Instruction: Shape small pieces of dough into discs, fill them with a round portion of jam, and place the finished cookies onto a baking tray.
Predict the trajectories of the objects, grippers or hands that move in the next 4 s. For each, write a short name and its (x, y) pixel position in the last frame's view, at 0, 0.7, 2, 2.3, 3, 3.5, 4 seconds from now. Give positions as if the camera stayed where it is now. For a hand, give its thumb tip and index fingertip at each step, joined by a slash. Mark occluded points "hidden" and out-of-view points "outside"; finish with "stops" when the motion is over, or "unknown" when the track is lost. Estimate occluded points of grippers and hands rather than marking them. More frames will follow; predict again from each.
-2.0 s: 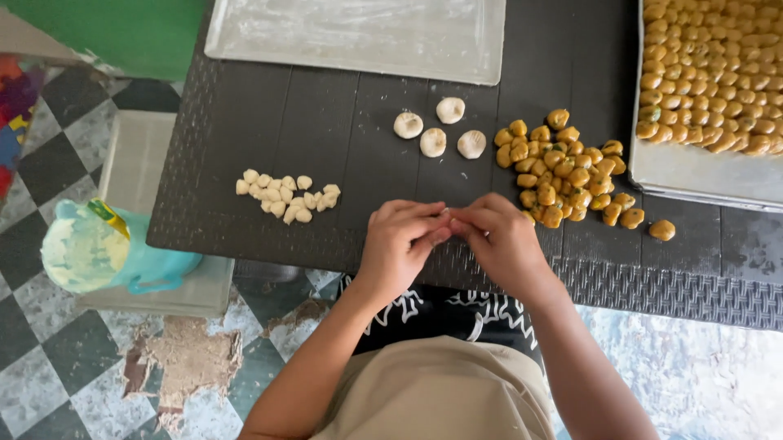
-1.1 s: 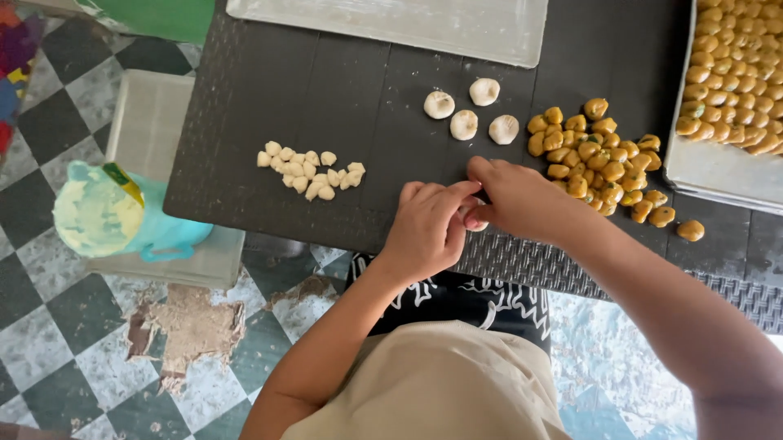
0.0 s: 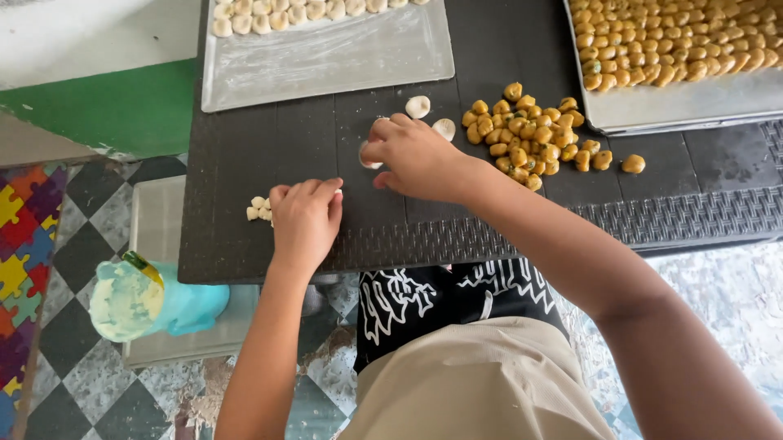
golden jam ball: hidden (495, 178) (446, 211) (441, 215) hidden hidden hidden
left hand: (339, 197)/(339, 186) (403, 202)/(408, 185) (440, 203)/(436, 202) (443, 223)/(440, 205) (449, 230)/(441, 216) (440, 215)/(441, 210) (433, 214)/(437, 199)
right hand: (381, 180)/(368, 159) (443, 197)/(443, 179) (448, 224)/(449, 217) (445, 216)/(446, 202) (451, 226)/(451, 218) (443, 215)/(441, 205) (441, 216)/(441, 192)

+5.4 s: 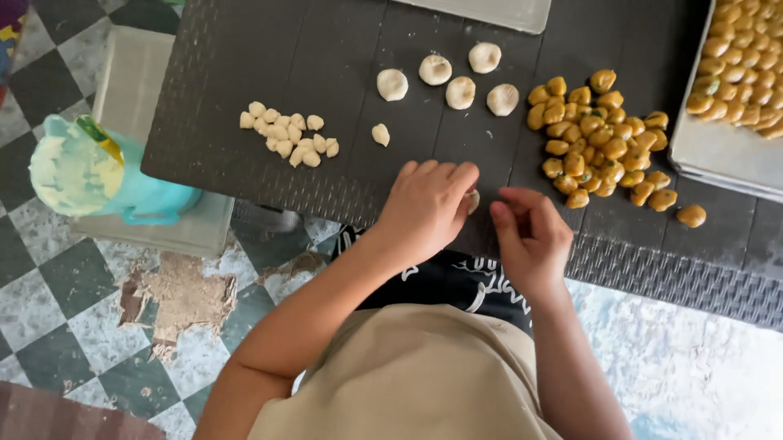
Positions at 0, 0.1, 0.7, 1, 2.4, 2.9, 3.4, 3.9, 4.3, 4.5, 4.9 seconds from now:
white dough piece: (470, 200) (469, 198) (359, 57) stops
white dough piece: (380, 134) (380, 134) (385, 136) (468, 210) (479, 188) (479, 188) (479, 188) (479, 188) (479, 192) (472, 191) (472, 194)
golden jam ball: hidden hidden hidden hidden hidden hidden hidden (634, 141) (527, 180) (478, 191) hidden
left hand: (462, 202)/(467, 189) (464, 195)/(473, 173) (387, 143)/(381, 134) (466, 217)/(474, 192) (476, 226)/(475, 190) (476, 226)/(482, 194) (475, 226)/(474, 194) (474, 227)/(476, 195) (475, 197)/(472, 194) (470, 183)/(464, 182) (467, 204)/(468, 185)
right hand: (495, 206)/(503, 191) (505, 203)/(514, 187) (482, 207)/(484, 201) (490, 217)/(486, 189) (548, 134)/(548, 111) (550, 122)/(564, 114) (618, 101)/(633, 86) (616, 147)/(626, 126) (514, 190)/(534, 160) (474, 202)/(483, 189) (469, 199)/(477, 184)

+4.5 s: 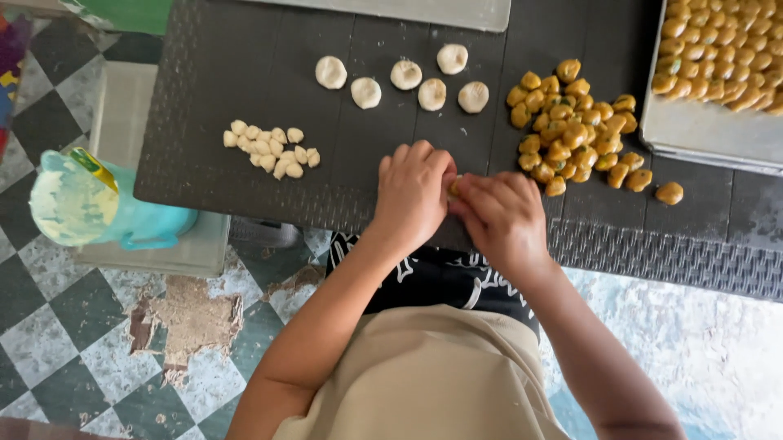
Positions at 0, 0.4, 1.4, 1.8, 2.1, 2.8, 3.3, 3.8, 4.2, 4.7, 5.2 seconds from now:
white dough piece: (450, 189) (450, 192) (445, 194) (445, 193) (446, 197) (457, 178) (487, 60) stops
white dough piece: hidden hidden hidden hidden hidden hidden (410, 188) (435, 184) (454, 180) stops
left hand: (449, 182)/(443, 181) (446, 202)/(445, 183) (448, 204)/(438, 201) (443, 194)/(453, 166) (415, 180)/(426, 158) (310, 163)/(320, 147) (414, 194)/(418, 168) (464, 228)/(452, 171) (456, 226)/(447, 191) (447, 181)/(444, 179) (448, 185)/(447, 181)
right hand: (452, 200)/(458, 186) (446, 197)/(453, 182) (452, 197)/(447, 189) (448, 199)/(450, 178) (436, 201)/(455, 167) (456, 189)/(457, 179) (415, 196)/(414, 187) (453, 216)/(454, 185) (500, 123)/(493, 88) (551, 82)/(523, 62) (548, 72)/(541, 58)

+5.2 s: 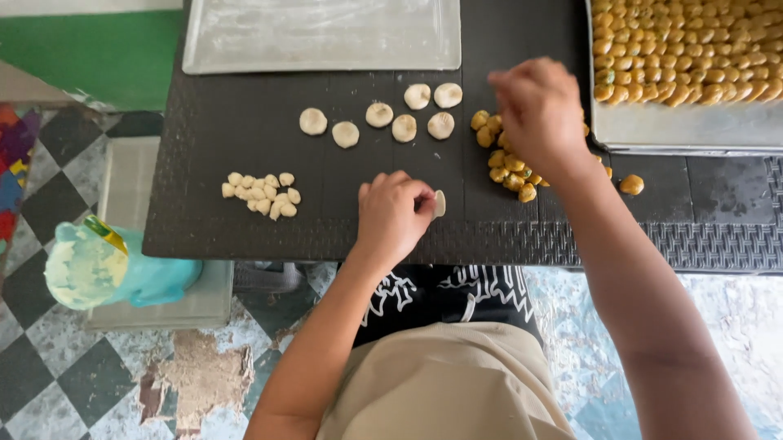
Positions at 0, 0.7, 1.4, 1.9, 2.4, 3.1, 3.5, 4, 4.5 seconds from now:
white dough piece: (437, 203) (437, 202) (447, 204) (433, 212) (432, 214) (433, 221) (436, 221) (440, 208) (342, 96)
left hand: (431, 206)/(429, 203) (440, 214)/(432, 199) (443, 219)/(434, 199) (434, 217)/(431, 204) (433, 220)/(426, 208) (399, 206)/(415, 197) (416, 206)/(425, 192) (436, 210)/(439, 188) (295, 156)/(293, 158)
right hand: (501, 96)/(493, 85) (440, 205)/(436, 169) (455, 212)/(457, 200) (436, 221)/(437, 204) (436, 218)/(433, 197) (433, 229)/(427, 191) (429, 219)/(436, 192) (491, 201)/(502, 187) (481, 211)/(485, 207)

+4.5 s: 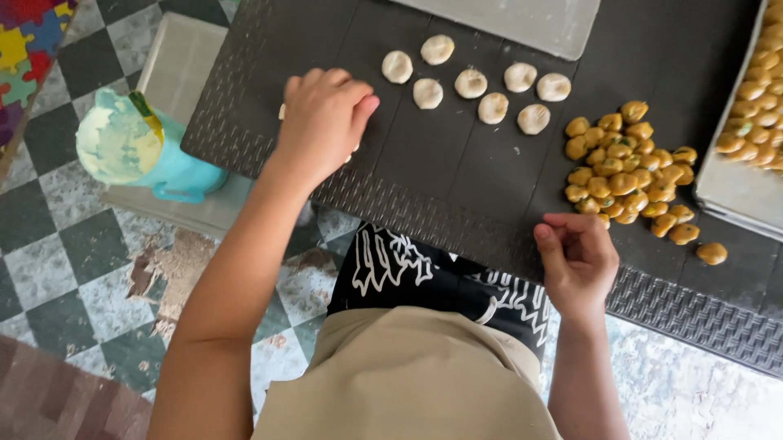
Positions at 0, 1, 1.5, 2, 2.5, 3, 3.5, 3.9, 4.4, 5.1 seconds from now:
white dough piece: hidden (512, 202) (498, 201) (499, 198) (497, 204) (499, 201) (493, 232) (502, 219) (488, 198) (488, 200)
golden jam ball: (712, 253) (712, 253) (712, 253) (715, 248) (562, 217) (503, 205) (494, 243) hidden hidden hidden
left hand: (371, 99)/(366, 101) (467, 187)/(484, 180) (493, 238)/(495, 189) (482, 241)/(479, 218) (489, 201)/(483, 205) (490, 212)/(498, 192) (486, 236)/(485, 220) (504, 235)/(506, 216) (493, 212)/(485, 204) (476, 179)/(502, 148)
right hand: (543, 225)/(549, 223) (509, 211)/(511, 194) (485, 234)/(500, 200) (709, 252)/(734, 223) (547, 225)/(576, 201) (487, 205)/(503, 182) (476, 258)/(493, 221) (495, 226)/(501, 213) (493, 201)/(499, 190) (489, 193)/(501, 162)

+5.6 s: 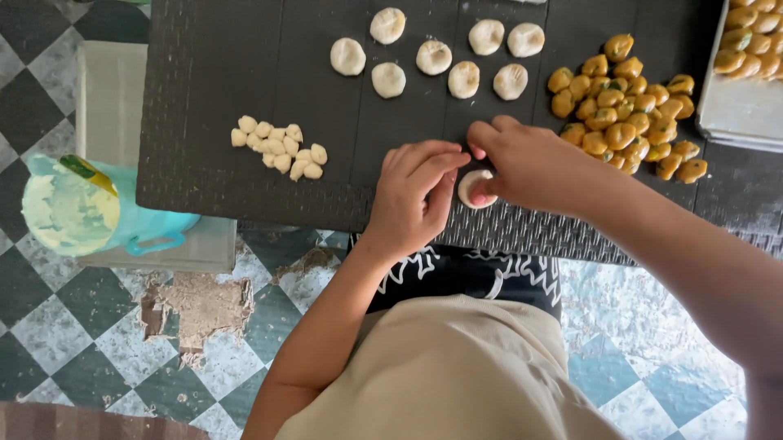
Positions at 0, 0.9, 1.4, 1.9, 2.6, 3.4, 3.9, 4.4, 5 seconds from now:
white dough piece: (477, 189) (527, 143) (564, 13) stops
white dough piece: hidden hidden hidden (438, 167) (433, 160) (473, 198) (479, 193) (485, 189) (484, 189)
golden jam ball: (619, 46) (619, 46) (619, 46) (619, 46) (619, 46) (619, 46) (619, 46) (619, 46) (703, 64)
left hand: (453, 168)/(469, 161) (413, 179)/(414, 170) (317, 154)/(324, 146) (424, 167)/(446, 163) (420, 161)/(441, 157) (473, 202)/(481, 186) (485, 215)/(484, 171) (481, 234)/(492, 191) (474, 180)/(474, 164)
right hand: (477, 197)/(476, 153) (529, 146)/(529, 120) outside (584, 50)/(605, 67) (583, 111)/(611, 128) (475, 193)/(471, 176) (469, 209)/(479, 182) (568, 150)/(564, 120) (731, 78)/(714, 37)

